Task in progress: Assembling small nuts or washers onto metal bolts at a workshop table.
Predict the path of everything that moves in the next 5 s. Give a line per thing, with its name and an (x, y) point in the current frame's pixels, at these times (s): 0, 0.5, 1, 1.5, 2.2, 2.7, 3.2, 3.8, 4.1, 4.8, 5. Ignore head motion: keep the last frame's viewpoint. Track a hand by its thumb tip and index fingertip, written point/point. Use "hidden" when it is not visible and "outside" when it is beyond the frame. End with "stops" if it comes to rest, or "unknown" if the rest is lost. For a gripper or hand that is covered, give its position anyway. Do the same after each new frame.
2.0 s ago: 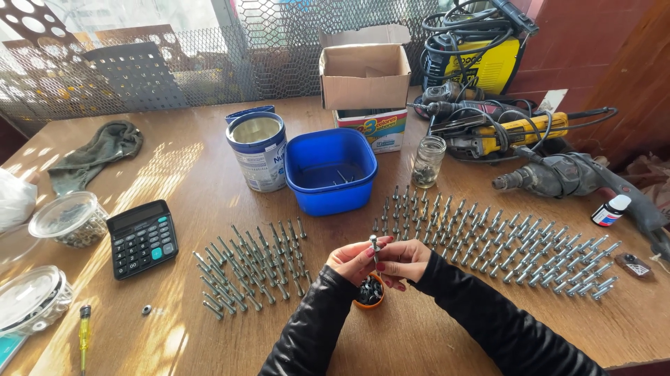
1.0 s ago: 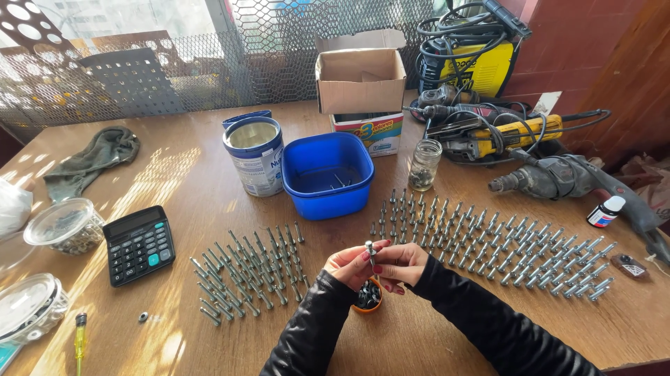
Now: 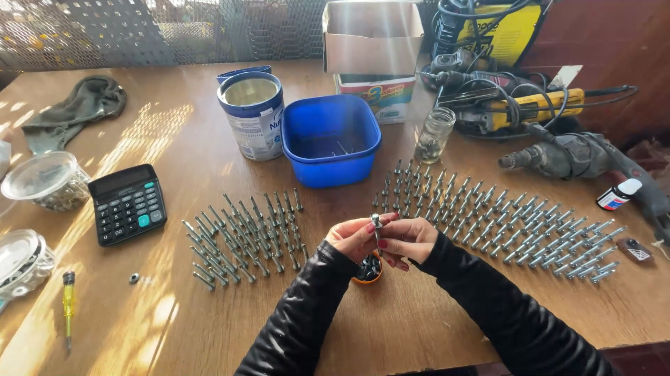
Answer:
silver bolt with washer: (377, 230) (373, 231) (375, 225) (377, 228) (378, 234) (374, 233) (373, 226) (376, 226) (389, 209) (346, 126) (352, 126)
left hand: (378, 224)/(388, 217) (372, 218)/(385, 214) (373, 218)/(386, 213) (378, 220)/(392, 217) (379, 221)/(392, 217) (374, 217)/(388, 213) (366, 214)/(379, 207) (360, 218)/(374, 188) (355, 202)/(358, 189) (372, 254)/(366, 255) (366, 259)/(365, 258)
right hand: (378, 244)/(374, 243) (372, 241)/(363, 236) (371, 243)/(364, 235) (372, 242)/(368, 234) (371, 244)/(367, 235) (372, 239)/(365, 232) (374, 238)/(366, 230) (376, 242)/(370, 231) (387, 225)/(382, 216) (360, 138)/(357, 128) (348, 115)/(351, 112)

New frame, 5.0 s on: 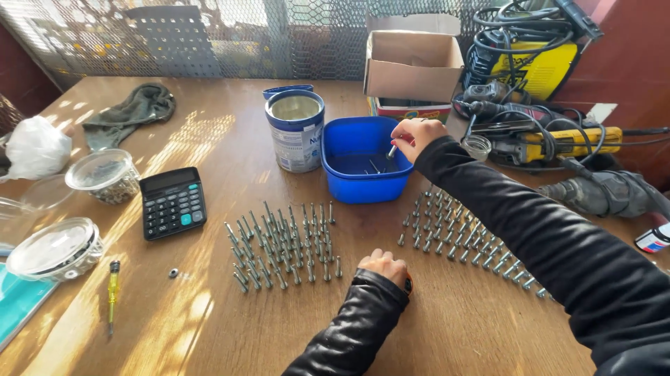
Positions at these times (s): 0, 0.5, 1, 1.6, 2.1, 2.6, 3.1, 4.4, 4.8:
silver bolt with washer: (393, 150) (382, 164) stops
silver bolt: (332, 213) (332, 213) (332, 213) (376, 206) (425, 199) (417, 228) (417, 234) (431, 231) (422, 224)
left hand: (396, 282)/(394, 281) (395, 278)/(394, 275) (394, 279)/(393, 274) (394, 259)/(405, 242) (396, 231)/(392, 225) (388, 227)/(388, 220) (395, 227)/(394, 222) (413, 242)/(405, 224) (405, 234)/(398, 220)
right hand: (390, 140)/(393, 137) (383, 156)/(379, 159) (336, 209)/(336, 193) (357, 209)/(353, 208) (421, 191)/(418, 193) (414, 230)/(409, 222) (417, 234)/(412, 230) (423, 230)/(426, 227) (442, 223)/(423, 212)

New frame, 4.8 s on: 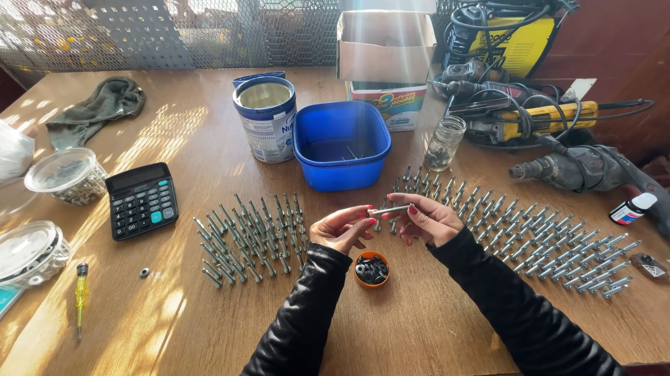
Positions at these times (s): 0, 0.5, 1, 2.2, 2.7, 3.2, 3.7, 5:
right hand: (411, 208)/(392, 198) (409, 205)/(405, 208) (402, 210)/(399, 206) (403, 211)/(399, 209) (402, 211)/(401, 202) (408, 205)/(405, 219) (403, 212)/(401, 210) (401, 215)/(399, 211)

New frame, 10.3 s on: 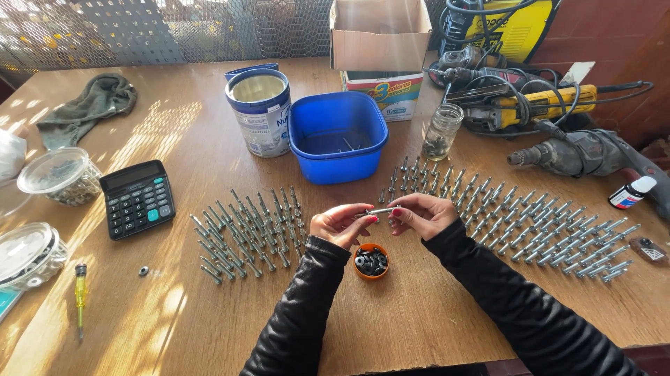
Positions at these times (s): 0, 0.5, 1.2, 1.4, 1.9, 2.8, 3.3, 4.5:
right hand: (395, 209)/(392, 205) (391, 213)/(390, 203) (391, 210)/(390, 203) (395, 207)/(393, 212) (393, 208)/(392, 210) (399, 203)/(394, 215) (396, 205)/(395, 222) (391, 215)/(390, 210)

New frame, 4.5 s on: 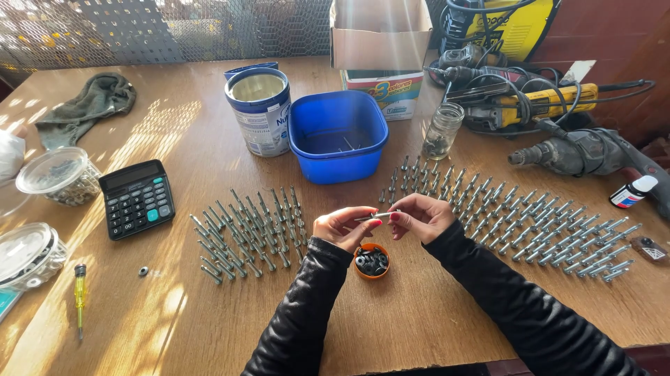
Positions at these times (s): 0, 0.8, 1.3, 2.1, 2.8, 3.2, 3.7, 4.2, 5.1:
silver bolt: (379, 215) (380, 218) (379, 214) (381, 220) (380, 220) (379, 217) (393, 228) (380, 217) (384, 226)
left hand: (379, 222)/(375, 208) (385, 225)/(380, 211) (379, 220)/(375, 206) (385, 225)/(381, 212) (385, 226)/(383, 213) (384, 222)/(380, 209) (394, 237)/(389, 223) (385, 228)/(381, 216) (394, 241)/(393, 227)
right hand: (392, 214)/(391, 209) (397, 207)/(394, 221) (390, 213)/(391, 210) (397, 208)/(396, 232) (396, 207)/(394, 232) (392, 218)/(391, 214) (402, 203)/(404, 233) (384, 230)/(374, 224) (381, 252)/(384, 241)

